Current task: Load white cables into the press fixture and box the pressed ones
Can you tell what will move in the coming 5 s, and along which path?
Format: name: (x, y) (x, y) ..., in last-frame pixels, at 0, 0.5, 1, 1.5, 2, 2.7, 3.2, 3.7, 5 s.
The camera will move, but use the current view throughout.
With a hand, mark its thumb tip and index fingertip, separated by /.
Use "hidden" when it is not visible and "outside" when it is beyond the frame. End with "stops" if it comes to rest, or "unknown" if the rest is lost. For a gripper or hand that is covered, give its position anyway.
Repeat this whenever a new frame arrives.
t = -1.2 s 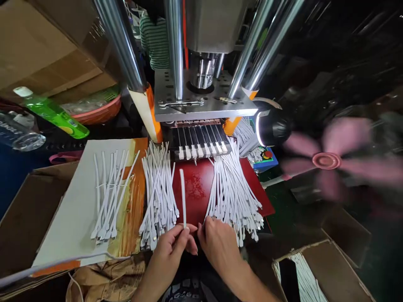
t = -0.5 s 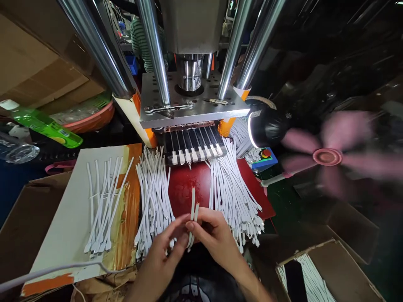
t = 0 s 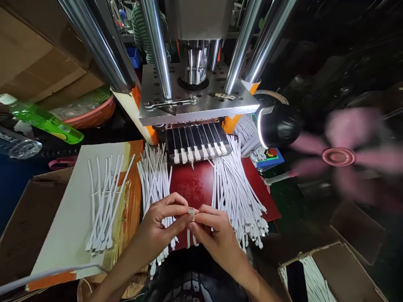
white cable: (189, 230) (184, 171) (179, 152) (175, 137) (175, 139) stops
white cable: (194, 232) (190, 171) (182, 143) (182, 141) (184, 145) (182, 141) stops
white cable: hidden hidden hidden hidden hidden hidden (171, 199) (208, 211) (198, 224)
left hand: (193, 214)/(193, 227) (171, 138)/(173, 141) (173, 165)/(179, 155) (182, 164)/(185, 152) (179, 137)/(179, 137) (157, 179)/(151, 187) (173, 206)/(168, 218) (214, 216)/(209, 231) (201, 204)/(205, 210)
right hand: (189, 218)/(192, 235) (180, 188)/(199, 196) (174, 131)/(181, 136) (184, 132)/(185, 135) (185, 128)/(180, 127) (217, 176)/(218, 177) (228, 195)/(232, 202) (232, 201)/(233, 208) (201, 218)/(192, 225)

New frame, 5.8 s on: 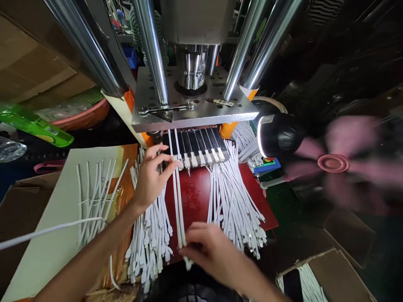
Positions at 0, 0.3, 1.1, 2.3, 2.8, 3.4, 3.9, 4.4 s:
white cable: (176, 206) (192, 149) (184, 142) stops
white cable: (181, 206) (196, 149) (191, 144) stops
white cable: hidden hidden hidden hidden (174, 227) (202, 246) (194, 255) (192, 238)
white cable: hidden hidden hidden hidden (165, 219) (207, 246) (202, 254) (196, 238)
left hand: (175, 160)/(172, 163) (173, 135)/(172, 137) (190, 170)/(193, 155) (152, 204)/(146, 214) (179, 236)/(175, 253) (190, 284)/(191, 294) (204, 231)/(210, 235) (196, 200)/(194, 205)
right hand: (179, 244)/(191, 257) (187, 153)/(202, 161) (186, 135)/(189, 137) (233, 195)/(233, 200) (192, 248)/(197, 267) (199, 231)/(195, 236) (197, 248)/(192, 259) (188, 239)/(192, 248)

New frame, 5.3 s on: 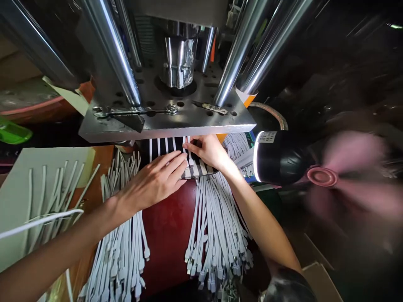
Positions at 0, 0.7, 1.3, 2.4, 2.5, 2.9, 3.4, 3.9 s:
white cable: hidden hidden hidden (176, 249) (175, 251) (170, 263) (166, 262) (203, 144)
white cable: hidden hidden hidden (179, 266) (178, 262) (179, 263) (172, 264) (210, 143)
left hand: (183, 179)/(188, 165) (192, 160)/(189, 143) (129, 230)/(121, 244) outside outside (186, 279)/(198, 283) (182, 248)/(182, 259) (188, 144)/(185, 146)
right hand: (182, 142)/(187, 150) (197, 147)/(189, 138) (215, 227)/(220, 239) (177, 282)/(170, 291) (176, 282)/(169, 291) (174, 285)/(168, 299) (167, 277)/(167, 294) (207, 165)/(211, 171)

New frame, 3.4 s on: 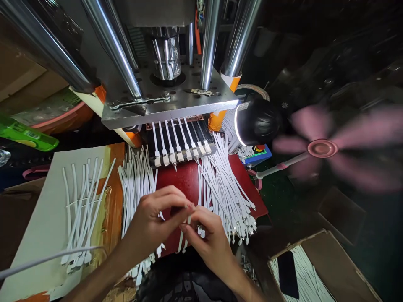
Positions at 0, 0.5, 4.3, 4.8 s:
white cable: (182, 234) (203, 130) (197, 136) (197, 136)
white cable: (187, 235) (210, 129) (203, 135) (203, 135)
left hand: (189, 201)/(190, 207) (188, 130)/(185, 132) unknown
right hand: (181, 228)/(183, 240) (204, 142)/(209, 149) unknown

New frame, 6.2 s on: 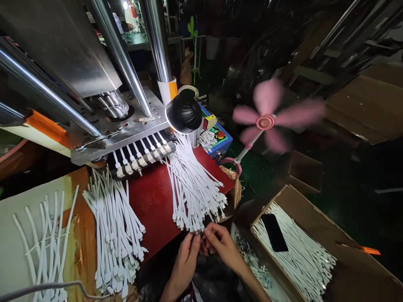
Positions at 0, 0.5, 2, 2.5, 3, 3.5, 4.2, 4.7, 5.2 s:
small bunch of white cables: hidden hidden (211, 203) (215, 216) (222, 227) (224, 227) (235, 244) (206, 197) (187, 186)
left hand: (197, 233)/(202, 241) (198, 234)/(204, 244) (219, 225)/(219, 222) (221, 239)/(227, 243) (233, 254)/(236, 257) (213, 223)/(217, 233) (232, 234)/(238, 234) (207, 169)/(205, 186) (188, 166)/(187, 169)
right hand: (204, 228)/(205, 241) (213, 221)/(211, 231) (218, 214)/(215, 219) (223, 226)/(218, 230) (232, 235)/(229, 246) (228, 230)/(225, 239) (264, 285)/(251, 279) (213, 221)/(213, 235) (196, 205)/(199, 217)

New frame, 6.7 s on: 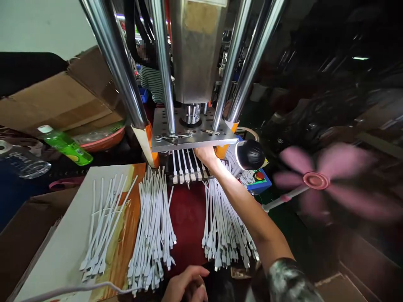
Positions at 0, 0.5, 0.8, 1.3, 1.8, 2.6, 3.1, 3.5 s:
set of joined white cables: (188, 161) (189, 199) (208, 279) (236, 269) outside (84, 228) (94, 229) (101, 214)
white cable: (169, 210) (169, 210) (169, 210) (169, 210) (169, 210) (169, 210) (168, 218) (168, 227)
left hand: (203, 283)/(207, 274) (159, 245)/(160, 210) unknown
right hand: (191, 140)/(189, 139) (220, 208)/(215, 208) (219, 245)/(217, 250) (272, 233)/(265, 231) outside/(225, 299) (161, 228)/(167, 226) (174, 244)/(177, 257) (175, 269)/(182, 285)

